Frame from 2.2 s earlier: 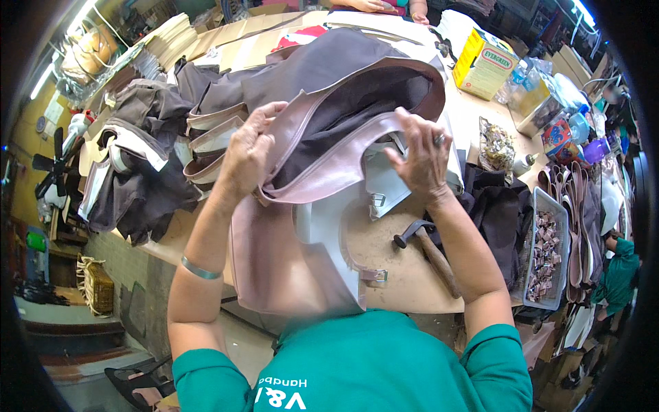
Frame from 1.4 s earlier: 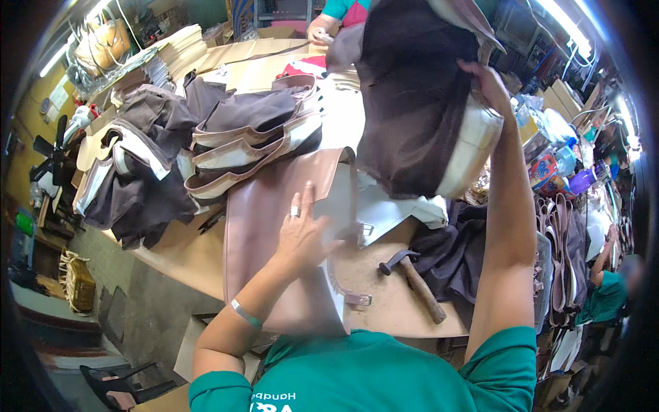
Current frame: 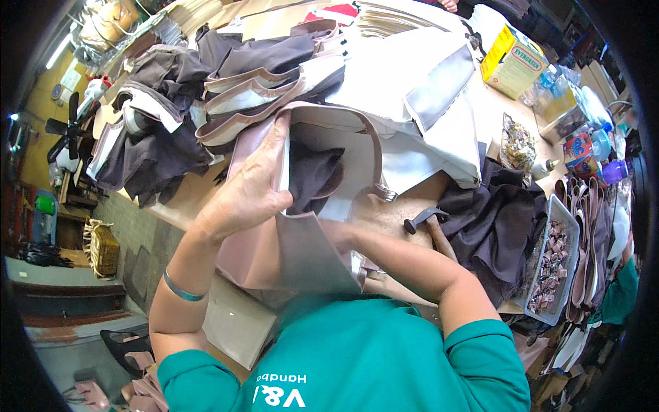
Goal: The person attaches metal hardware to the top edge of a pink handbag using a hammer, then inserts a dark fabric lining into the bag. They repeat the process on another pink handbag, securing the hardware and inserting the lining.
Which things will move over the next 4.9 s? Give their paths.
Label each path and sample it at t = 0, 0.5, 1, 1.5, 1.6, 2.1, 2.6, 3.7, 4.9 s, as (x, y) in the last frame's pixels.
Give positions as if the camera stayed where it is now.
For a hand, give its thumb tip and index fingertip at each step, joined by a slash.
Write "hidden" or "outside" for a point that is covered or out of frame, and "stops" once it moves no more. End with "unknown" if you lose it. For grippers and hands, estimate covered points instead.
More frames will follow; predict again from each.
dark fabric lining with pink trim: (314, 175) (311, 187) (321, 199) (313, 177) (313, 177) (313, 177) hidden hidden hidden
pink handbag with buckled strap: (293, 211) (291, 210) (294, 206) (292, 204) (289, 206) (291, 207) (289, 199) (300, 191) (547, 286)
left hand: (281, 189)/(282, 114) (281, 203)/(289, 191) (272, 200)/(267, 197) (272, 200)/(268, 191) (270, 200)/(273, 185) (255, 199)/(282, 169) (332, 225)/(340, 191) (317, 232)/(322, 215) (415, 272)/(431, 269)
right hand: (299, 232)/(285, 209) (303, 203)/(293, 191) (324, 206)/(326, 190) (313, 228)/(319, 218) (303, 231)/(302, 219) (305, 248)/(289, 226) (357, 236)/(359, 223) (316, 201)/(313, 203) (564, 323)/(564, 319)

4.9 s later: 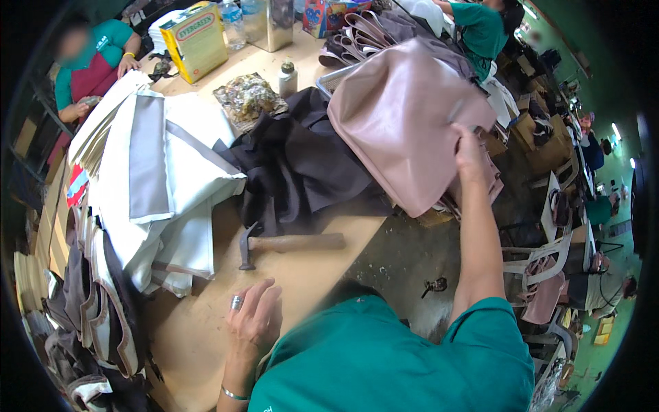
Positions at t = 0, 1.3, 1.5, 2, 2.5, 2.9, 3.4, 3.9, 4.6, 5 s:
pink handbag with buckled strap: (412, 124) (374, 137) (374, 137) (374, 137) (374, 137) (374, 137) (374, 137) (374, 137) (374, 137) (411, 125)
pink handbag shell: (471, 175) (471, 175) (471, 175) (471, 175) (469, 172) (473, 171) (473, 171) (517, 104) (181, 229) (195, 273)
left hand: (278, 301)/(280, 290) (366, 264)/(375, 256) (368, 253)/(381, 240) unknown
right hand: (462, 124)/(459, 121) (409, 252)/(410, 248) (421, 231)/(424, 227) (460, 203)/(449, 205) (464, 205)/(456, 204) (471, 197)/(469, 195) (458, 194)/(454, 197) (534, 120)/(542, 111) (175, 56)/(174, 89) (394, 141)/(404, 113)

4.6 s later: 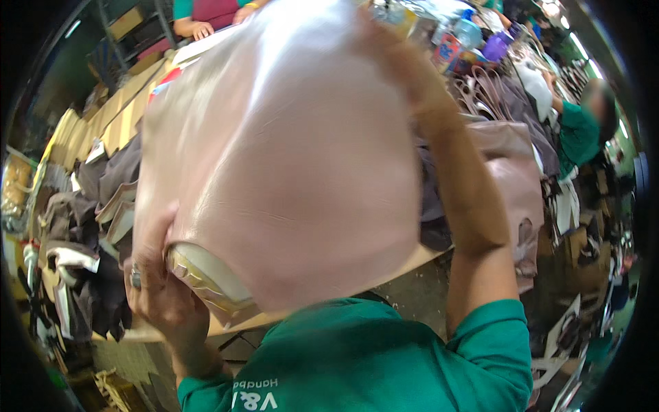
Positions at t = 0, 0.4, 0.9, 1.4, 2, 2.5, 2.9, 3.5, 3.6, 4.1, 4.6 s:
pink handbag with buckled strap: (505, 191) (486, 179) (484, 190) (487, 189) (500, 170) (561, 135) (570, 95) (514, 131) stops
pink handbag shell: (283, 170) (256, 217) stops
metal buckle with pink tab: hidden hidden hidden hidden hidden hidden hidden hidden hidden (445, 161) (381, 200)
metal buckle with pink tab: hidden hidden hidden hidden hidden hidden hidden hidden hidden (456, 173) (416, 188)
left hand: (196, 246)/(186, 226) (263, 288)/(264, 288) (273, 293)/(275, 292) (357, 275)/(368, 258) (469, 201)/(465, 196) (459, 232)/(462, 226) (405, 211)/(410, 205) (392, 245)/(397, 236) (392, 251)/(398, 241) (389, 223)/(386, 196) (376, 208)/(370, 199)
right hand: (361, 32)/(337, 55) (475, 192)/(493, 173) (511, 240)/(503, 232) (520, 229)/(509, 218) (474, 233)/(495, 193) (607, 139)/(605, 118) (594, 67)/(589, 58) (491, 163)/(491, 152) (488, 171)/(488, 161) (464, 164)/(456, 155) (427, 182)/(422, 180)

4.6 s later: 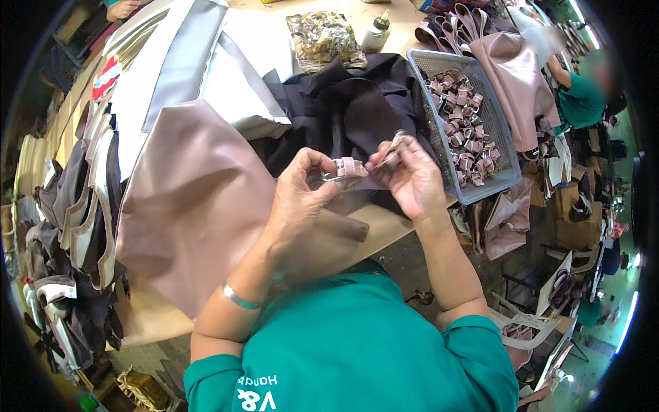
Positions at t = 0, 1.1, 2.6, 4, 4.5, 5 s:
pink handbag shell: (196, 206) (196, 206) (196, 206) (210, 258) (189, 249) (201, 237)
metal buckle with pink tab: (345, 170) (361, 219) (324, 217) hidden hidden hidden
metal buckle with pink tab: (392, 151) (399, 169) (322, 261) hidden (189, 157) (239, 151)
left hand: (339, 181)/(330, 170) (349, 218)/(363, 205) (245, 300)/(226, 276) (108, 327)/(99, 318) (77, 296)/(93, 294) (101, 277)/(98, 277)
right hand: (407, 144)/(400, 142) (402, 176)/(393, 158) (328, 273)/(307, 245) (239, 282)/(214, 261) (205, 166)/(188, 163) (256, 159)/(244, 155)

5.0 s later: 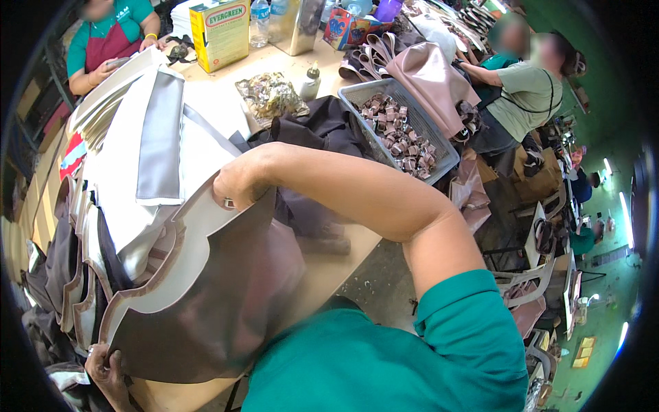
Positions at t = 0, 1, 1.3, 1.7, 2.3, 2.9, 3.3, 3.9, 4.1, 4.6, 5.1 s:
pink handbag shell: (206, 294) (214, 281) (219, 284) (204, 283) (204, 283) (204, 294) (211, 301) (217, 305) stops
metal buckle with pink tab: (229, 203) (190, 164) (171, 219) (158, 279) (166, 279) (133, 265) (152, 275) (159, 277) stops
left hand: (113, 353)/(110, 354) (117, 319)/(114, 320) (145, 314)/(133, 300) (167, 309)/(173, 305) (170, 308)/(165, 301) (161, 306)/(155, 300) (172, 302)/(169, 294) (179, 300)/(174, 294) stops
right hand: (246, 205)/(232, 207) (201, 197)/(186, 188) (141, 282)/(132, 275) (163, 293)/(153, 283) (168, 288)/(166, 283) (129, 267)/(137, 269) (149, 276)/(157, 277) (155, 279)/(164, 277) stops

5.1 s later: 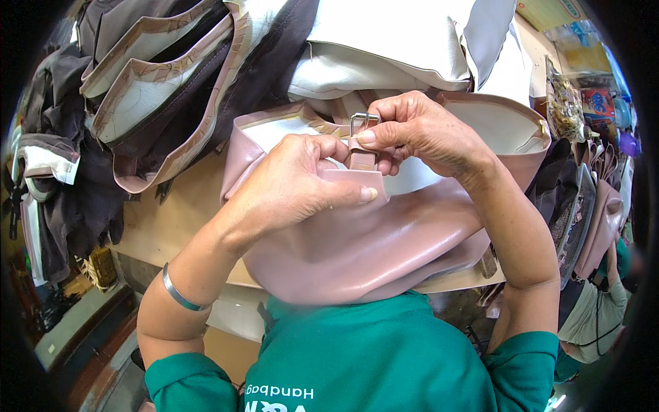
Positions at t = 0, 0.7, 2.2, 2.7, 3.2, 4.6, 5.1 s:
pink handbag shell: (371, 218) (372, 219) (374, 219) (373, 220) (374, 220) (379, 183) (370, 176)
metal buckle with pink tab: (364, 137) (364, 139) (363, 141) (362, 142) (365, 141) (301, 106) (293, 101)
metal buckle with pink tab: hidden hidden hidden hidden hidden (557, 234) (575, 230)
left hand: (373, 196)/(354, 177) (367, 196)/(349, 181) (370, 193)/(350, 181) (363, 194)/(350, 178) (368, 191)/(360, 178) (293, 127)/(298, 108) (268, 118)/(263, 90)
right hand: (358, 135)/(367, 145) (359, 138)/(368, 150) (357, 143)/(369, 155) (358, 146)/(370, 157) (361, 145)/(372, 156) (559, 238)/(560, 232) (575, 243)/(580, 227)

